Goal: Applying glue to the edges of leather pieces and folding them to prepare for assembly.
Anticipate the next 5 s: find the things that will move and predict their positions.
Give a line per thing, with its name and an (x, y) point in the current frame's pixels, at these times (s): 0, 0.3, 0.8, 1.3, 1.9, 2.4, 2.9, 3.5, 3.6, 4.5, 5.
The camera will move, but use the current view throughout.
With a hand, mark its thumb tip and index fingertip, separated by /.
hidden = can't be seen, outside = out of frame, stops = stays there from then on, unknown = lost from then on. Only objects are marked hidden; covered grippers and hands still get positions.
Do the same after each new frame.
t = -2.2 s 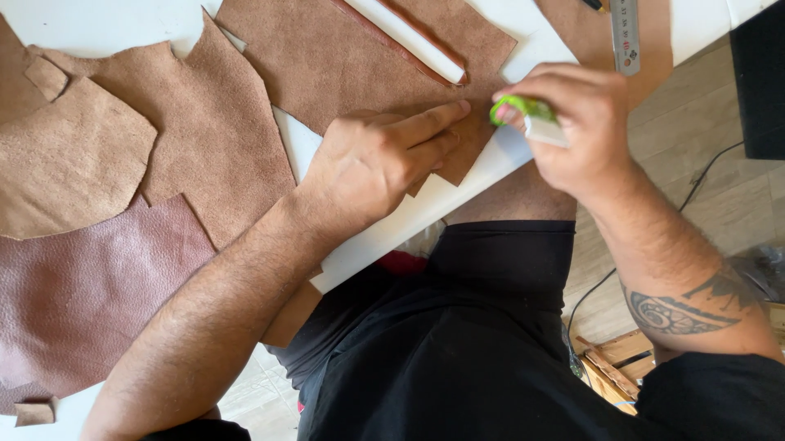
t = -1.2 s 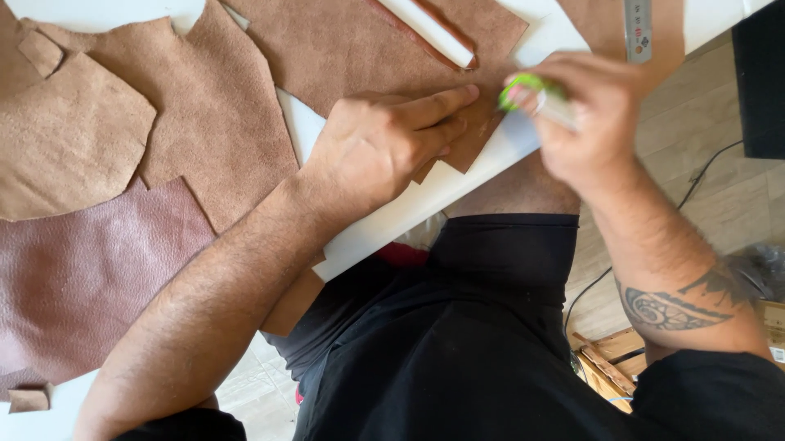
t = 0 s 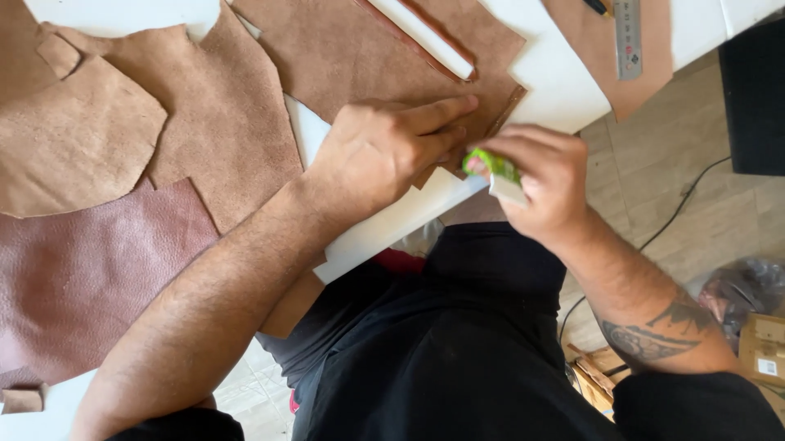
green glue tube: (497, 172) (509, 163) (536, 130) (510, 159) (575, 70) (560, 81) (541, 113) (575, 95) (579, 82) (557, 137) outside
left hand: (456, 144)/(466, 129) (457, 140)/(466, 125) (453, 139)/(469, 128) (454, 140)/(473, 124) (454, 141)/(470, 124) (453, 141)/(470, 126) (457, 140)/(477, 119) (451, 137)/(471, 123) (449, 137)/(470, 122) (453, 136)/(472, 122) (361, 80)/(415, 42)
right hand: (470, 154)/(476, 154) (473, 155)/(478, 149) (498, 122)/(502, 119) (480, 142)/(486, 137) (545, 66)/(541, 70) (518, 74)/(522, 80) (498, 103)/(501, 112) (543, 99)/(533, 96) (548, 80)/(539, 83) (545, 132)/(532, 135) outside

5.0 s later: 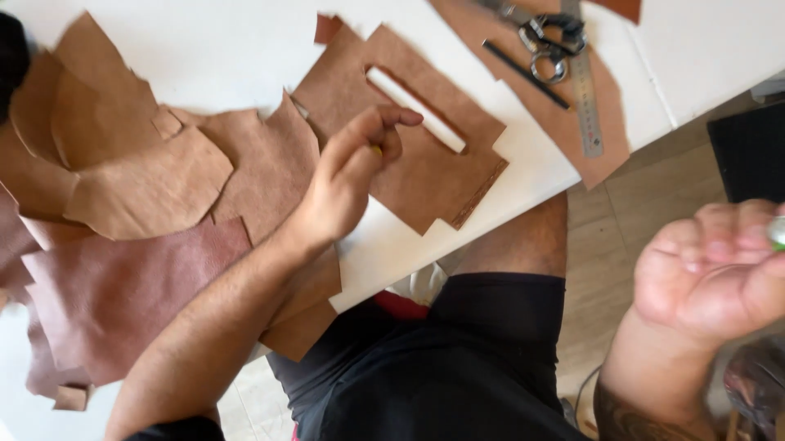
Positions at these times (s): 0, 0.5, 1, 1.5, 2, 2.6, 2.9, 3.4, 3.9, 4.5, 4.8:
green glue tube: (778, 233) (568, 275) (537, 269) (532, 254) (548, 261) (609, 223) (738, 59) (701, 58) stops
yellow glue cap: (374, 149) (447, 250) (467, 256) (486, 263) (507, 276) (552, 206) (677, 57) (673, 50) stops
brown leather panel with slot: (402, 135) (402, 135) (402, 135) (402, 135) (402, 135) (402, 135) (408, 128) (406, 97) stops
left hand: (376, 153)/(415, 129) (462, 264)/(463, 172) (477, 268)/(502, 224) (489, 263)/(486, 253) (518, 280)/(500, 258) (490, 250)/(469, 219) (410, 205)/(396, 168) (384, 161)/(395, 150) (453, 219)/(436, 166) (442, 202)/(430, 170) (436, 201)/(429, 169)
right hand: outside/(775, 223) (527, 273)/(522, 241) (485, 269)/(484, 252) (502, 250)/(485, 235) (521, 253)/(500, 257) (592, 195)/(596, 188) (709, 60)/(745, 48) (728, 71)/outside (465, 243)/(464, 220) (458, 245)/(463, 213) (454, 242)/(461, 206)

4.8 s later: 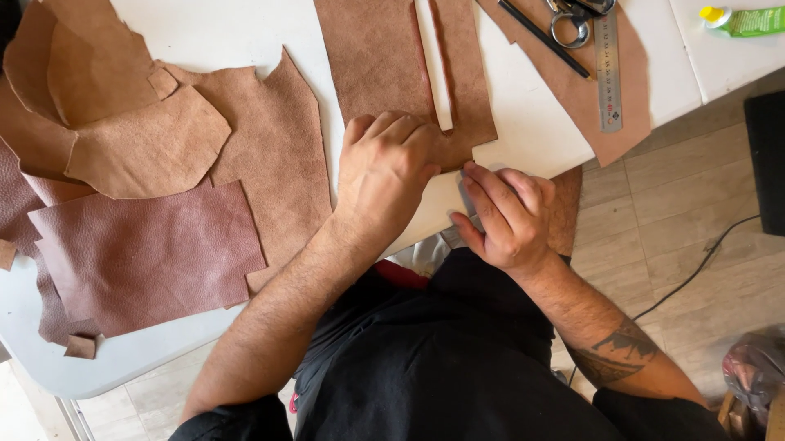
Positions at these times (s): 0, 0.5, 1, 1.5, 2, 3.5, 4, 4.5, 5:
brown leather panel with slot: (407, 66) (409, 74) (409, 78) (409, 83) (412, 84) (411, 85) (412, 86) (413, 88) (411, 92)
left hand: (437, 174)/(431, 140) (431, 174)/(435, 136) (445, 207)/(445, 197) (440, 187)/(433, 169) (457, 172)/(438, 148) (452, 157)/(436, 147) (441, 149)/(432, 151) (455, 166)/(437, 147) (446, 179)/(429, 152)
right hand: (451, 218)/(462, 181) (448, 217)/(463, 176) (448, 216)/(464, 177) (451, 221)/(464, 187) (453, 222)/(466, 188) (457, 229)/(470, 192) (454, 220)/(468, 179) (461, 231)/(477, 192) (446, 234)/(454, 192)

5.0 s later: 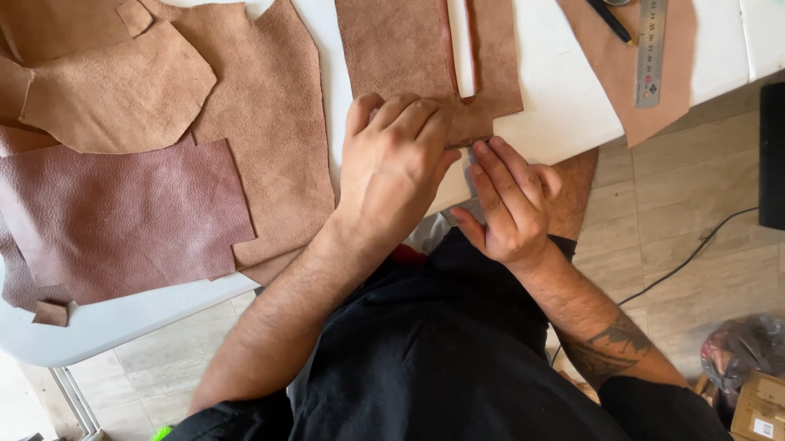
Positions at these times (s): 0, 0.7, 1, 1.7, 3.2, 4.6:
left hand: (460, 151)/(444, 117) (435, 114)/(440, 113) (414, 146)/(426, 133) (451, 189)/(456, 150) (439, 184)/(431, 161) (424, 192)/(412, 167)
right hand: (457, 212)/(469, 165) (454, 203)/(469, 156) (451, 204)/(467, 157) (469, 207)/(482, 167) (448, 204)/(464, 154) (434, 201)/(439, 157)

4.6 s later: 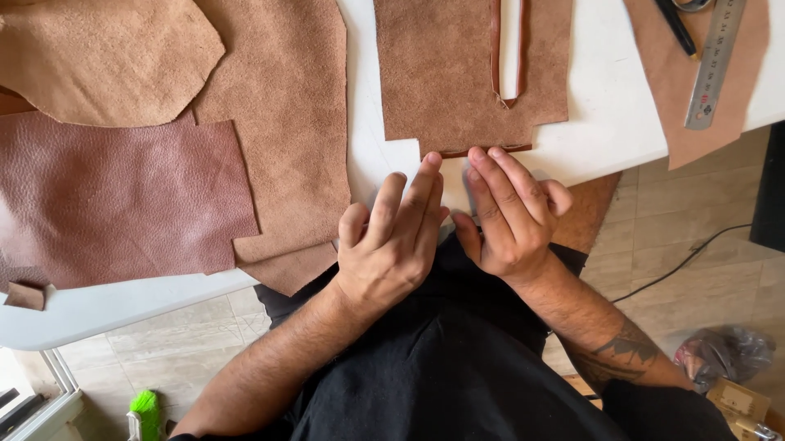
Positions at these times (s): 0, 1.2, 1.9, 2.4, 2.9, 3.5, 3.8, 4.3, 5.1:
left hand: (449, 209)/(436, 177) (429, 210)/(429, 187) (405, 208)/(429, 176) (447, 226)/(457, 207) (467, 207)/(478, 174) (469, 211)/(477, 186) (468, 202)/(472, 179) (416, 241)/(427, 225) (443, 214)/(448, 183)
right hand: (457, 218)/(466, 168) (441, 232)/(445, 185) (420, 224)/(432, 173) (456, 250)/(474, 197) (463, 214)/(480, 170) (500, 231)/(511, 186) (496, 217)/(509, 168) (587, 189)/(608, 183) (474, 226)/(484, 170)

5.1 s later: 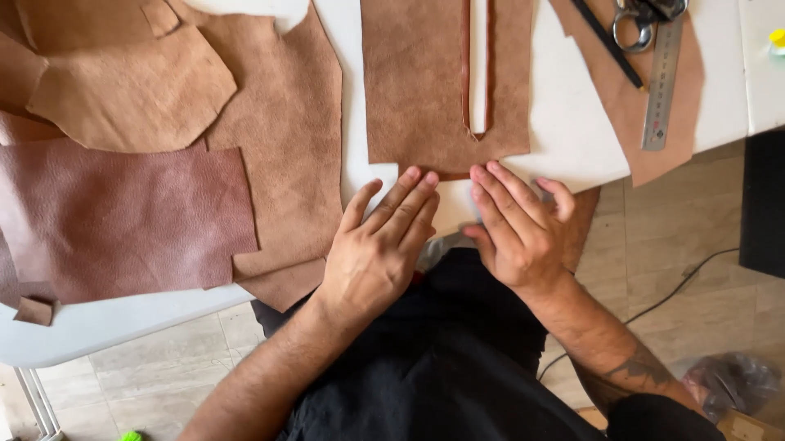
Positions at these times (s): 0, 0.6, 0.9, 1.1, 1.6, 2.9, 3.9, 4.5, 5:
green glue tube: (779, 51) (779, 51) (779, 51) (779, 51) (779, 51) hidden (644, 199) (543, 307) (547, 287)
yellow glue cap: (778, 37) (778, 37) (778, 37) (778, 37) (778, 37) hidden (609, 252) (475, 310) (471, 282)
brown leather panel with slot: (448, 71) (449, 67) (444, 66) (439, 61) (439, 56) (464, 64) (430, 116) stops
left hand: (433, 219)/(437, 191) (398, 219)/(410, 191) (420, 216)/(423, 186) (413, 212)/(412, 171) (396, 214)/(396, 192) (389, 150)/(395, 161) (421, 288)/(408, 226) (468, 313)/(464, 296) (368, 231)/(330, 184)
right hand: (461, 229)/(469, 179) (518, 231)/(521, 214) (420, 254)/(438, 185) (439, 238)/(450, 176) (479, 253)/(504, 212) unknown

